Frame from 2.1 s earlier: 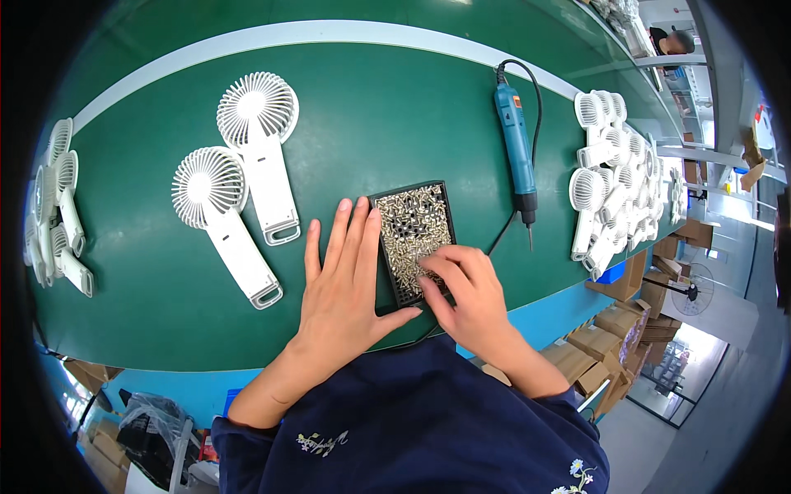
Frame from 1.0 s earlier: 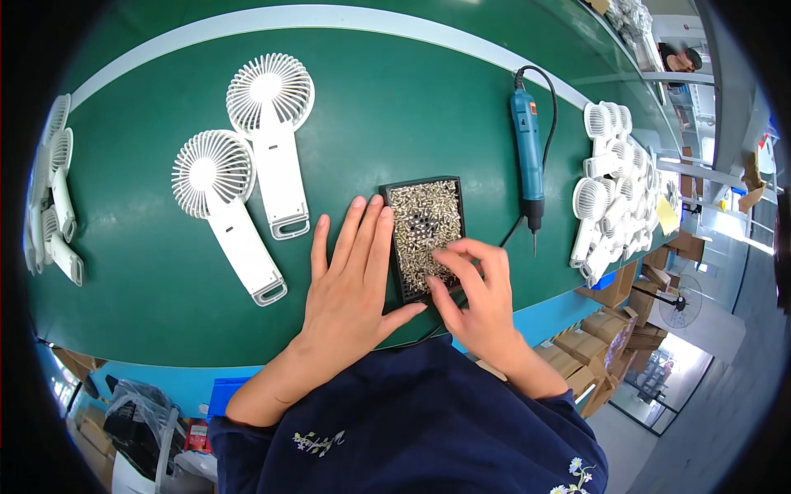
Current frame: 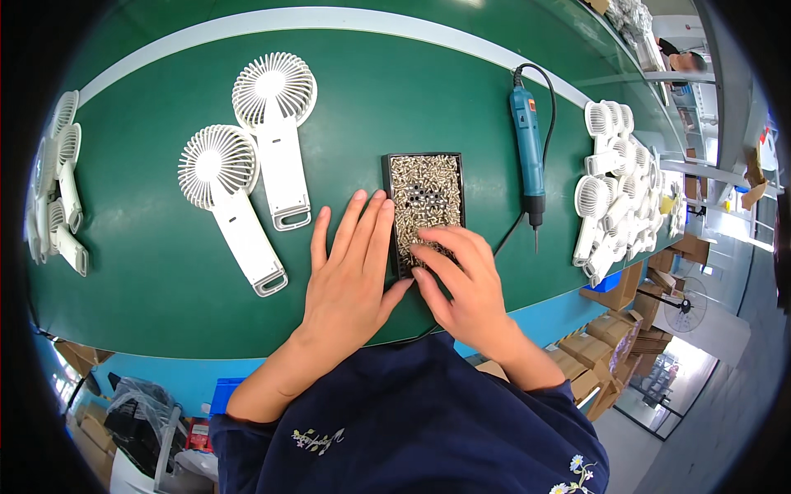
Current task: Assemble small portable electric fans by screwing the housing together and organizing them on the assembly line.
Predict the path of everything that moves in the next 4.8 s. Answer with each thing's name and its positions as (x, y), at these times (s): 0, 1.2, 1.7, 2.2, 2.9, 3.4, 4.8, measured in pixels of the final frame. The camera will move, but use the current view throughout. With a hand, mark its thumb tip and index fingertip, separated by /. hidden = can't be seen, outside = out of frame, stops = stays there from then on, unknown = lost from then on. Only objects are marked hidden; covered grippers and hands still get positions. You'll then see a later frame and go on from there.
left hand: (401, 279)/(387, 202) (399, 279)/(388, 203) (378, 277)/(385, 222) (368, 265)/(379, 238) (366, 271)/(373, 249) (382, 263)/(386, 251) (331, 255)/(338, 245)
right hand: (419, 272)/(416, 248) (424, 280)/(420, 248) (414, 223)/(418, 202) (411, 275)/(411, 235) (402, 217)/(407, 192) (427, 271)/(425, 243) (434, 224)/(426, 207)

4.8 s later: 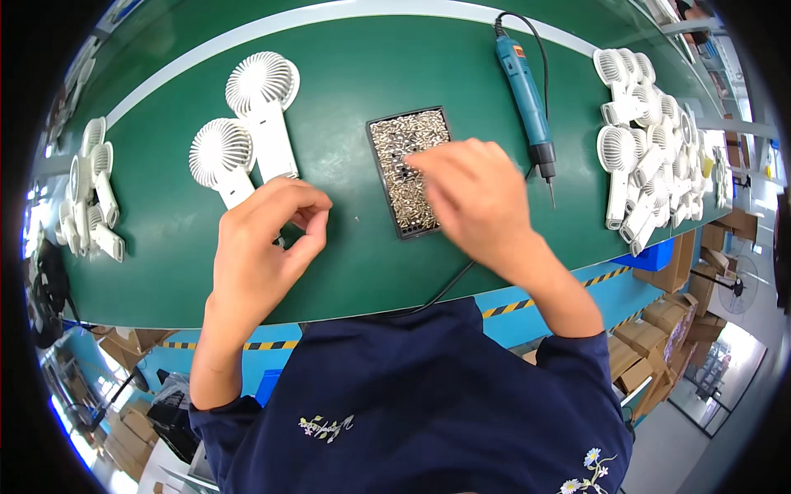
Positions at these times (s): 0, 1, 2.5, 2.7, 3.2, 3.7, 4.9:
black tray of screws: (414, 172) (423, 172) (398, 148) (394, 135) (413, 156) (406, 147) (427, 151)
left hand: (319, 219)/(321, 207) (356, 215)/(354, 203) (195, 125)/(201, 116) (196, 121)/(203, 114) (207, 129)/(212, 120) (214, 131)/(216, 125) (225, 118)/(228, 111)
right hand: (427, 183)/(411, 164) (447, 187)/(438, 166) (394, 194)/(423, 109) (397, 180)/(431, 98) (409, 204)/(429, 121) (414, 165)/(414, 129) (440, 174)/(434, 158)

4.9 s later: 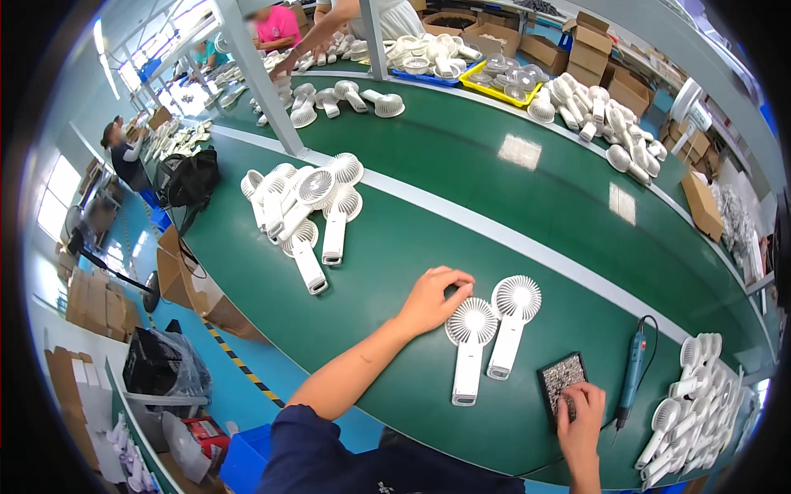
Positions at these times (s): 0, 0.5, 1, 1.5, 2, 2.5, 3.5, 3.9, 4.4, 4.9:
left hand: (469, 287)/(469, 280) (460, 287)/(462, 282) (454, 286)/(457, 283) (457, 283)/(459, 280) (456, 283)/(458, 280) (456, 283)/(459, 280) (458, 286)/(461, 283) (458, 284)/(461, 281) (458, 286)/(460, 283) (488, 336)/(497, 309)
right hand: (563, 403)/(567, 393) (555, 386)/(561, 373) (562, 416)/(573, 399) (558, 383)/(563, 372) (559, 407)/(566, 396) (550, 392)/(556, 383) unknown

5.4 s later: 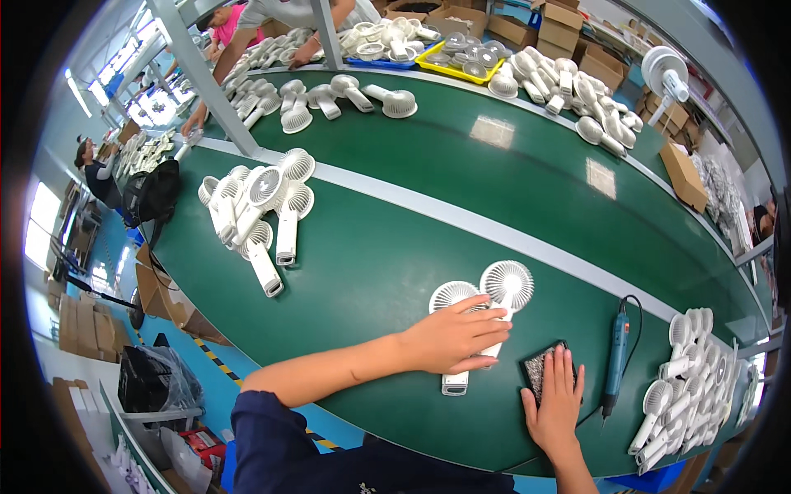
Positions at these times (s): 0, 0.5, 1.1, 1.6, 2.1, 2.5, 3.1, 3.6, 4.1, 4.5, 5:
pair of white handheld fans: (337, 94) (337, 94) (345, 99) (382, 197) (337, 201) (302, 191) (309, 180) stops
white handheld fan: (393, 101) (393, 101) (393, 101) (393, 101) (393, 101) (393, 101) (393, 101) (432, 111) (372, 134) (370, 135) (461, 150)
white handheld fan: (297, 115) (297, 115) (297, 115) (297, 115) (297, 115) (297, 115) (297, 115) (297, 115) (297, 115) (344, 108) (438, 163)
left hand: (490, 352)/(506, 327) (379, 101)/(342, 96) (376, 112)/(352, 114) (388, 237)/(367, 209) (351, 233)/(324, 219) (317, 214)/(293, 213) (344, 190)/(315, 160) (463, 135)/(445, 108) (393, 138)/(365, 112) (377, 121)/(350, 120) (439, 189)/(447, 173)
right hand: (524, 393)/(551, 358) (533, 401)/(560, 365) (537, 400)/(568, 363) (540, 386)/(563, 352) (530, 387)/(553, 355) unknown

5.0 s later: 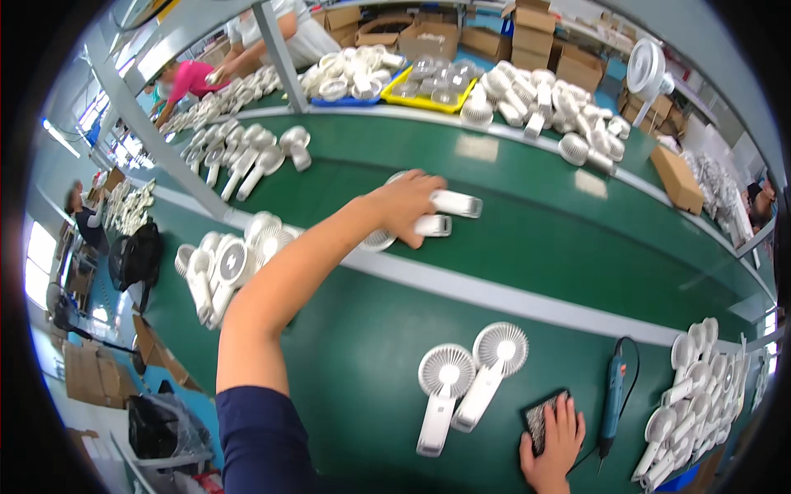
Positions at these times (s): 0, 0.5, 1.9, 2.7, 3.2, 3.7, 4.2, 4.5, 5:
white handheld fan: (429, 198) (374, 300) (356, 274) stops
white handheld fan: (398, 228) (344, 296) (310, 294) (309, 303) stops
white handheld fan: (297, 144) (297, 144) (297, 144) (311, 149) (310, 175) (319, 163) (334, 288) (339, 289) (345, 298)
white handheld fan: (263, 168) (263, 168) (263, 168) (263, 168) (284, 171) (292, 158) (296, 268) (301, 266) (306, 273)
left hand: (411, 242)/(418, 221) (337, 313)/(349, 307) (367, 303)/(340, 282) (340, 158)/(309, 151) (306, 188)/(284, 189) (321, 175)/(299, 176) (334, 313)/(309, 293) (344, 304)/(314, 279) (354, 307)/(311, 267)

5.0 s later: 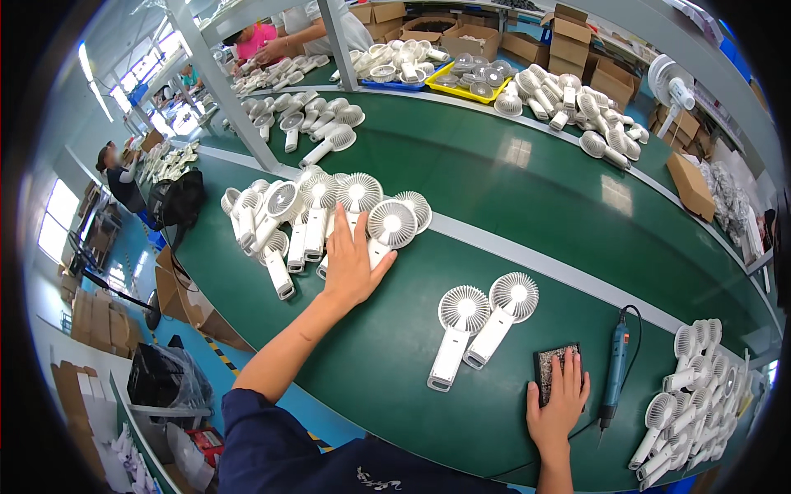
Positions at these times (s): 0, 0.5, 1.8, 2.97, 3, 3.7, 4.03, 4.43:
white handheld fan: (383, 241) (390, 262) (398, 260) stops
pair of white handheld fans: (335, 133) (335, 133) (365, 136) (332, 327) (334, 325) (327, 329) (327, 329) hidden
left hand: (390, 252)/(357, 212) (385, 279)/(373, 250) (363, 154)/(355, 139) (350, 362)/(327, 342) (349, 358)/(325, 337) (338, 162)/(323, 141) (360, 142)/(332, 134) (348, 140)/(330, 138)
right hand: (535, 386)/(557, 360) (535, 389)/(557, 361) (546, 392)/(569, 366) (549, 378)/(573, 351) (548, 378)/(572, 351) (536, 391)/(565, 361) (540, 396)/(566, 367) (525, 390)/(551, 363)

